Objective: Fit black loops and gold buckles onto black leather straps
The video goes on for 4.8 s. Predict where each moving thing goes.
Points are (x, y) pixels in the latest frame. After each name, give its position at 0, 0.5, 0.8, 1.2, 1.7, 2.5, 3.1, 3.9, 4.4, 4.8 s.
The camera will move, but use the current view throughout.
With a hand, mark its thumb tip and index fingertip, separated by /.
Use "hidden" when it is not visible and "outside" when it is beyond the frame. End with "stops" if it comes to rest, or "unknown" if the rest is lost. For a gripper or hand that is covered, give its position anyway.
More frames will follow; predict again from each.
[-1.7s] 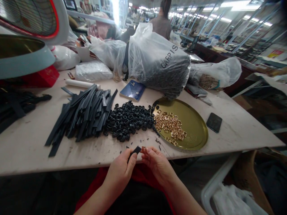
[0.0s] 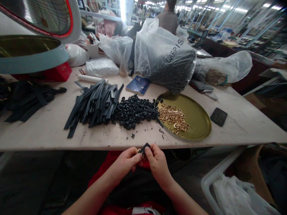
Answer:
black leather strap: (143, 149) (144, 144) (142, 147) (142, 153) (142, 146) (140, 132) (138, 151) (138, 153) (136, 154) (141, 164)
gold buckle: (140, 152) (141, 147) (139, 147) (137, 154) (139, 144) hidden hidden (141, 147) (147, 147) (149, 160)
small black loop: hidden hidden hidden hidden hidden (153, 122) (143, 148) (141, 150) (141, 151) (142, 164)
left hand: (146, 153)/(141, 162) (145, 147)/(142, 157) (144, 148)/(140, 157) (144, 157)/(136, 164) (142, 147)/(141, 148) (142, 132)/(141, 137) (142, 153)/(143, 154) (139, 149)/(136, 152) (140, 155)/(140, 153) (140, 170)/(142, 161)
right hand: (146, 147)/(146, 154) (147, 141)/(146, 147) (145, 147)/(144, 150) (142, 154)/(145, 156) (144, 145)/(144, 150) (154, 120)/(154, 124) (144, 150)/(144, 150) (140, 153)/(141, 152) (142, 150)/(144, 151) (143, 164)/(142, 164)

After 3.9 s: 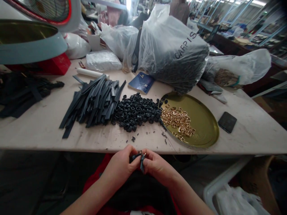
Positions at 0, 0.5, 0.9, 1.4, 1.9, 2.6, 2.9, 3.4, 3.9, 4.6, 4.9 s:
black leather strap: (138, 160) (136, 162) (141, 174) (137, 186) (133, 173) (54, 117) (30, 118) stops
gold buckle: (142, 153) (149, 154) (150, 168) (147, 171) (144, 173) (61, 115) (40, 105) stops
small black loop: (142, 158) (142, 160) (142, 175) hidden hidden hidden hidden hidden hidden hidden hidden
black leather strap: hidden hidden hidden hidden hidden hidden (64, 121) (81, 118) (83, 128) (131, 143) (136, 145)
small black loop: hidden hidden hidden hidden hidden hidden hidden hidden (136, 122) (138, 140) (142, 141)
left hand: (140, 157)/(136, 159) (140, 165)/(140, 162) (140, 183)/(143, 171) (137, 200)/(144, 184) (134, 179)/(133, 192) (54, 120)/(59, 125) (61, 106)/(58, 103) (85, 104)/(83, 103) (87, 128)/(91, 129) (128, 150)/(132, 152) (133, 149)/(132, 157)
right hand: (141, 163)/(141, 160) (144, 160)/(145, 159) (143, 175)/(142, 175) (142, 189)/(141, 193) (137, 176)/(132, 171) (131, 140)/(129, 136) (131, 141)/(129, 139) (130, 141)/(128, 139) (138, 125)/(136, 123) (139, 139)/(141, 142) (143, 140)/(142, 138)

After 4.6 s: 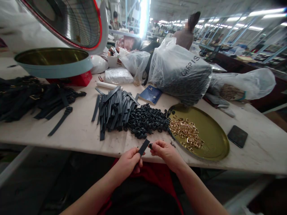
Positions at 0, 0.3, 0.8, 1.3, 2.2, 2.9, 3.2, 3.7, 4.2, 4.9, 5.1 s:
black leather strap: (143, 149) (147, 151) (150, 158) (154, 152) (153, 159) (154, 153) (158, 155) (156, 160) (158, 165) stops
small black loop: (150, 146) (154, 146) (156, 153) hidden hidden hidden hidden hidden hidden hidden hidden
gold buckle: hidden hidden hidden hidden (182, 136) (158, 150) (154, 155) (153, 166) (155, 173) (154, 164) (154, 160)
left hand: (142, 154)/(145, 157) (145, 153)/(145, 162) (147, 156)/(148, 163) (153, 154)/(151, 152) (154, 163)/(154, 168) (157, 154)/(157, 161) (157, 159)/(156, 163) (156, 167)/(153, 172) (158, 174)/(154, 182) (157, 170)/(151, 173) (158, 164)/(156, 162)
right hand: (151, 144)/(153, 148) (155, 146)/(154, 144) (156, 153)/(156, 152) (158, 152)/(156, 146) (183, 137)/(184, 136) (160, 149)/(158, 146) (158, 155)/(156, 154) (159, 159)/(159, 164) (157, 172)/(155, 169) (158, 169)/(159, 169) (163, 163)/(161, 162)

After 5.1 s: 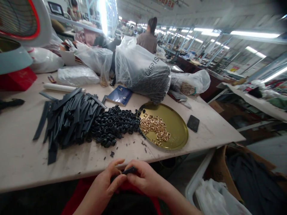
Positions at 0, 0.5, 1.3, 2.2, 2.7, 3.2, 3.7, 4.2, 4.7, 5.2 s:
black leather strap: (127, 172) (121, 166) (120, 164) (112, 180) (113, 188) (114, 185) (118, 185) (118, 192) (117, 198) (107, 186)
gold buckle: (121, 171) hidden hidden hidden (113, 184) (119, 175) (129, 178) (128, 189) hidden hidden
small black loop: hidden hidden (140, 121) (119, 174) (118, 185) (115, 182) (119, 183) (119, 192) (116, 199) (104, 188)
left hand: (125, 174)/(124, 172) (122, 168)/(120, 175) (120, 165)/(118, 173) (118, 178)/(122, 182) (114, 187)/(116, 177) (116, 180)/(113, 183) (119, 190)/(120, 185) (119, 200)/(123, 191) (114, 203)/outside (105, 194)/(108, 197)
right hand: (129, 172)/(127, 172) (150, 135)/(149, 137) (140, 126)/(140, 128) (120, 172)/(116, 174) (122, 179)/(118, 182) (115, 182)/(122, 180) (122, 179)/(122, 178) (122, 183)/(123, 183) (122, 192)/(120, 192) (113, 185)/(110, 185)

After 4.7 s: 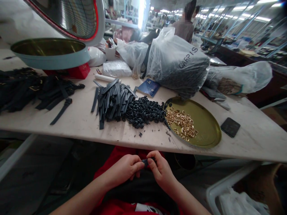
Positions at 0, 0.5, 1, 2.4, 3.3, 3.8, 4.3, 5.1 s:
black leather strap: (145, 162) (139, 152) (138, 146) (61, 123) (74, 115) stops
small black loop: (146, 162) (140, 152) (141, 147) hidden (82, 108) stops
black leather strap: (95, 100) (95, 100) (95, 100) (95, 100) (136, 143) (126, 154) (123, 136) (146, 151)
small black loop: hidden hidden hidden hidden hidden (141, 124) (150, 126) (148, 143)
left hand: (144, 163)/(140, 173) (138, 155)/(139, 159) (140, 148)/(136, 154) (89, 102)/(87, 101) (137, 146)/(138, 143) (135, 140)/(137, 138) (128, 124)/(131, 123) (160, 186)/(171, 190)
right hand: (149, 159)/(148, 159) (144, 152)/(141, 151) (145, 144)/(142, 143) (142, 137)/(140, 134) (145, 131)/(143, 131) (142, 127)/(141, 126) (149, 128)/(150, 127) (149, 141)/(151, 145)

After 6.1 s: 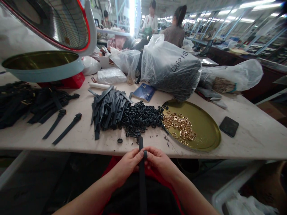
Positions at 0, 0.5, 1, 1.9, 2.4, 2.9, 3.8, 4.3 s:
black leather strap: (142, 170) (143, 156) (141, 159) (148, 151) (146, 143) (145, 151) (141, 152) (147, 156)
small black loop: (145, 154) (150, 150) (152, 154) hidden hidden hidden hidden hidden
gold buckle: hidden hidden hidden hidden (171, 121) (173, 128) (148, 156) (142, 156)
left hand: (143, 153)/(147, 150) (142, 157)/(140, 166) (141, 163)/(140, 172) (149, 155)/(147, 148) (148, 147)/(147, 151) (148, 155)/(148, 156) (144, 158)/(147, 160) (145, 161)/(143, 165)
right hand: (146, 152)/(142, 152) (151, 147)/(145, 146) (153, 151)/(147, 153) (147, 151)/(147, 154) (176, 124)/(173, 124) (174, 130)/(172, 128) (149, 157)/(150, 153) (144, 158)/(147, 160)

